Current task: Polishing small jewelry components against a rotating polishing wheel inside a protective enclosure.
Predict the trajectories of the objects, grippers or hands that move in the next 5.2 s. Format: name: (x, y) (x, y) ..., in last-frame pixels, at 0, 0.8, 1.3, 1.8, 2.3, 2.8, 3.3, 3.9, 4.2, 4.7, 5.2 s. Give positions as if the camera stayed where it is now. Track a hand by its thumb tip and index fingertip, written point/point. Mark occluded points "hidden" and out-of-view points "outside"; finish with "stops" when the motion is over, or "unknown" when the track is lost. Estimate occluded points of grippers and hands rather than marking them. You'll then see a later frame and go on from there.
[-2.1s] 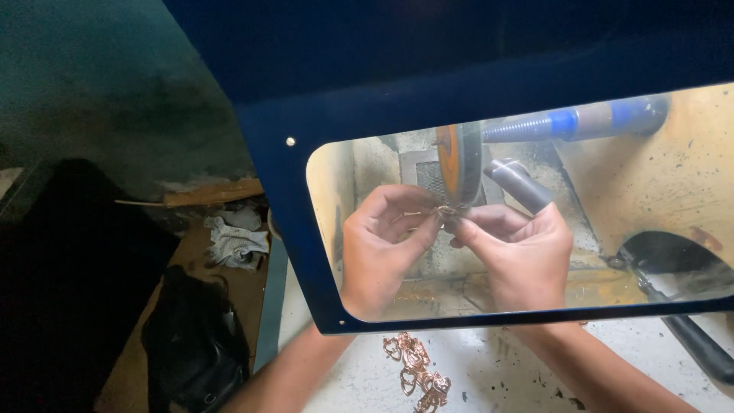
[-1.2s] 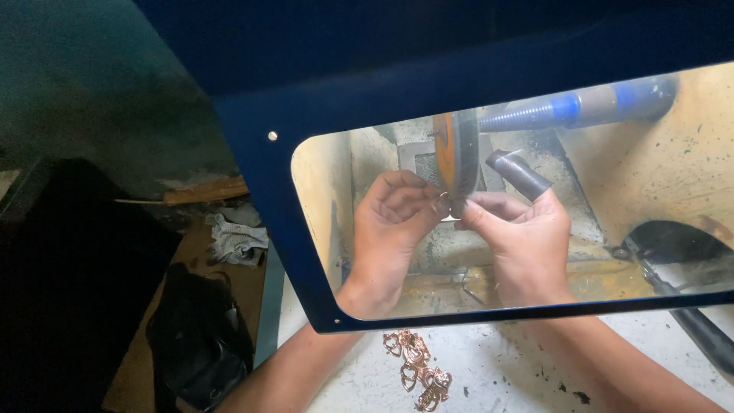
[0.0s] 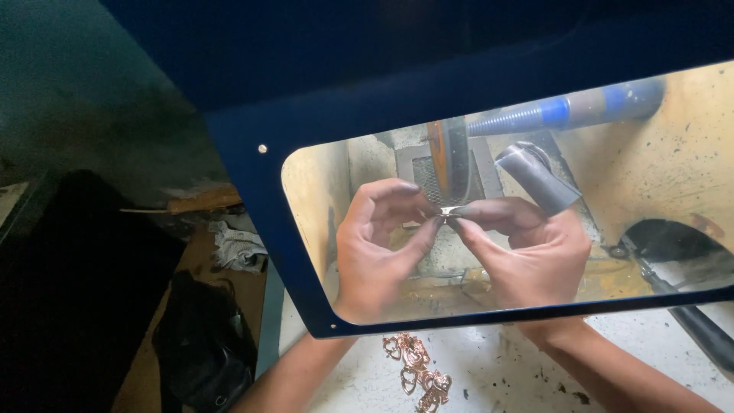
small rose-gold leaf jewelry piece: (447, 213) (442, 204) (436, 201) (435, 213) (446, 206) (442, 204) (443, 207) (448, 207) (441, 202) stops
right hand: (443, 215)/(484, 176) (445, 203)/(487, 169) (435, 204)/(474, 167) (440, 222)/(480, 164) (452, 220)/(483, 164) (451, 207)/(487, 162) (447, 220)/(491, 155) (458, 215)/(492, 164) (455, 208)/(489, 158) stops

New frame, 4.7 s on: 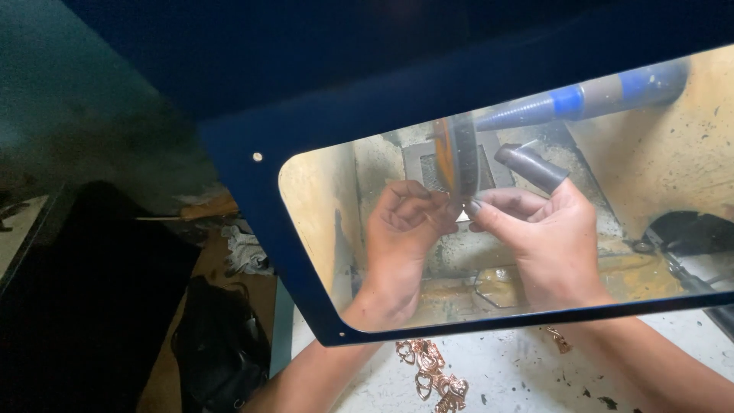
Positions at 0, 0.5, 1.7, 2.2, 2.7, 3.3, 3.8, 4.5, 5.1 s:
small rose-gold leaf jewelry piece: (455, 202) (451, 199) (449, 197) (445, 213) (458, 204) (443, 201) (446, 200) (451, 217) (460, 210)
left hand: (456, 211)/(429, 198) (449, 210)/(423, 200) (449, 211)/(422, 198) (448, 225)/(420, 190) (455, 215)/(432, 192) (444, 210)/(422, 193) (444, 212)/(425, 194) (450, 236)/(424, 202) (457, 213)/(432, 193)
right hand: (469, 206)/(502, 157) (467, 207)/(499, 159) (461, 205)/(491, 160) (453, 225)/(494, 160) (465, 213)/(492, 161) (455, 201)/(483, 161) (457, 202)/(483, 163) (456, 224)/(493, 163) (466, 206)/(491, 167)

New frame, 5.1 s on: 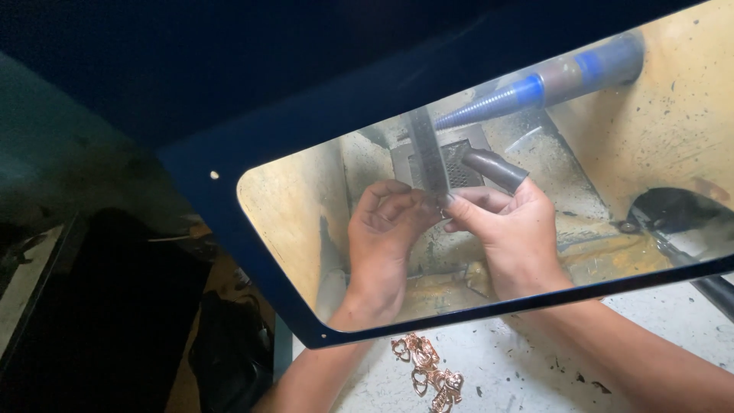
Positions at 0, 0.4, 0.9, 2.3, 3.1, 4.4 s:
small rose-gold leaf jewelry piece: (438, 204) (437, 206) (423, 210) (420, 212) (433, 209) (433, 206)
left hand: (434, 208)/(410, 191) (432, 211)/(413, 197) (427, 225)/(402, 201) (426, 229)/(408, 196) (424, 219)/(426, 209) (450, 228)/(445, 229)
right hand: (443, 200)/(467, 160) (442, 202)/(466, 161) (428, 217)/(455, 158) (430, 221)/(460, 161) (443, 216)/(467, 160) (438, 202)/(419, 215)

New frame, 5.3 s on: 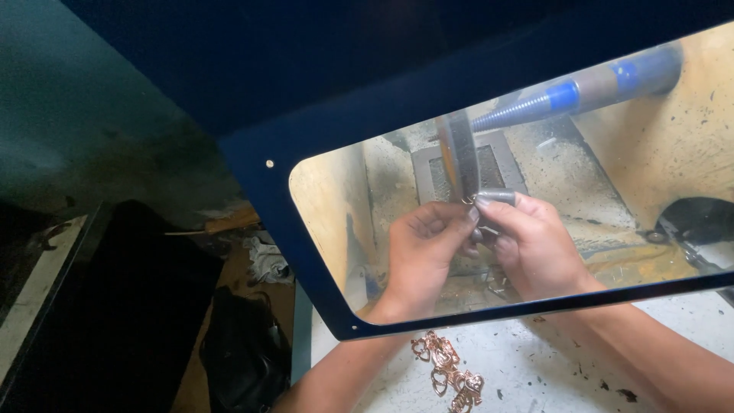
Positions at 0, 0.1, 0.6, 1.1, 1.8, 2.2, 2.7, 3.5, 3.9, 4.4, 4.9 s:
small rose-gold leaf jewelry piece: (470, 203) (469, 203) (454, 199) (459, 219) (456, 217) (462, 202) (452, 193) (454, 194) (449, 193) (448, 201) (451, 216)
left hand: (478, 212)/(478, 212) (474, 212)/(477, 213) (470, 219)/(468, 216) (460, 238)/(445, 251) (451, 213)/(450, 214) (451, 202)/(459, 194) (438, 193)/(450, 191) (442, 199)/(455, 193) (436, 198)/(450, 193) (444, 204)/(451, 195) (439, 218)/(438, 206)
right hand: (475, 207)/(458, 203) (473, 204)/(454, 199) (462, 213)/(445, 215) (466, 226)/(457, 245) (462, 230)/(455, 228) (474, 209)/(463, 211) (464, 203)/(453, 204) (464, 201)/(463, 213) (459, 199)/(457, 214) (453, 214)/(451, 230) (459, 234)/(444, 234)

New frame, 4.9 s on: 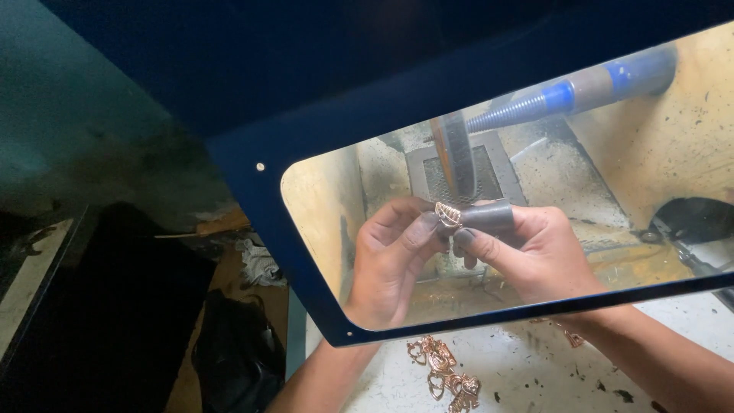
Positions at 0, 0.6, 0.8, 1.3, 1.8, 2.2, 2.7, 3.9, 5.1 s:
small rose-gold leaf jewelry piece: (448, 216) (444, 191) (442, 189) (447, 195) (468, 204) (444, 196) (452, 222) (460, 203) (460, 242)
left hand: (436, 218)/(434, 205) (438, 194)/(435, 171) (435, 193)/(429, 169) (438, 194)/(432, 175) (447, 206)/(440, 191) (437, 192)/(428, 182) (439, 218)/(425, 201) (454, 213)/(432, 201) (453, 265)/(439, 228)
right hand: (457, 234)/(441, 234) (453, 198)/(446, 212) (450, 194)/(447, 211) (462, 201)/(456, 214) (472, 214)/(465, 231) (454, 206)/(447, 218) (458, 237)/(444, 250) (460, 204)/(448, 209) (469, 260)/(465, 288)

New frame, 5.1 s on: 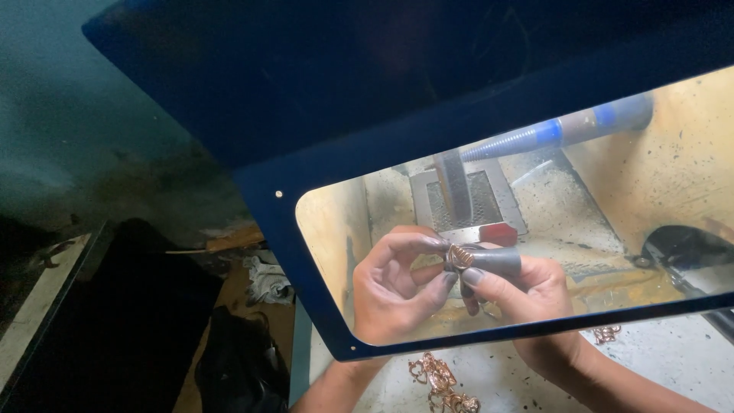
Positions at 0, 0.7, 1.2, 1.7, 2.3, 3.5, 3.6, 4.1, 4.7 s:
small rose-gold leaf jewelry piece: (459, 257) (450, 264) (450, 260) (450, 259) (457, 264) (456, 230) (450, 226) (451, 224) (459, 227)
left hand: (452, 277)/(439, 243) (455, 280)/(437, 237) (447, 272)/(431, 234) (460, 267)/(450, 240) (454, 268)/(453, 266) (449, 232)/(442, 217) (453, 227)/(443, 210) (448, 227)/(428, 214) (459, 227)/(429, 219)
right hand: (468, 274)/(465, 301) (466, 276)/(454, 287) (462, 271)/(448, 281) (465, 261)/(449, 271) (464, 265)/(467, 281) (453, 236)/(450, 258) (454, 226)/(452, 246) (450, 218)/(457, 245) (461, 222)/(466, 249)

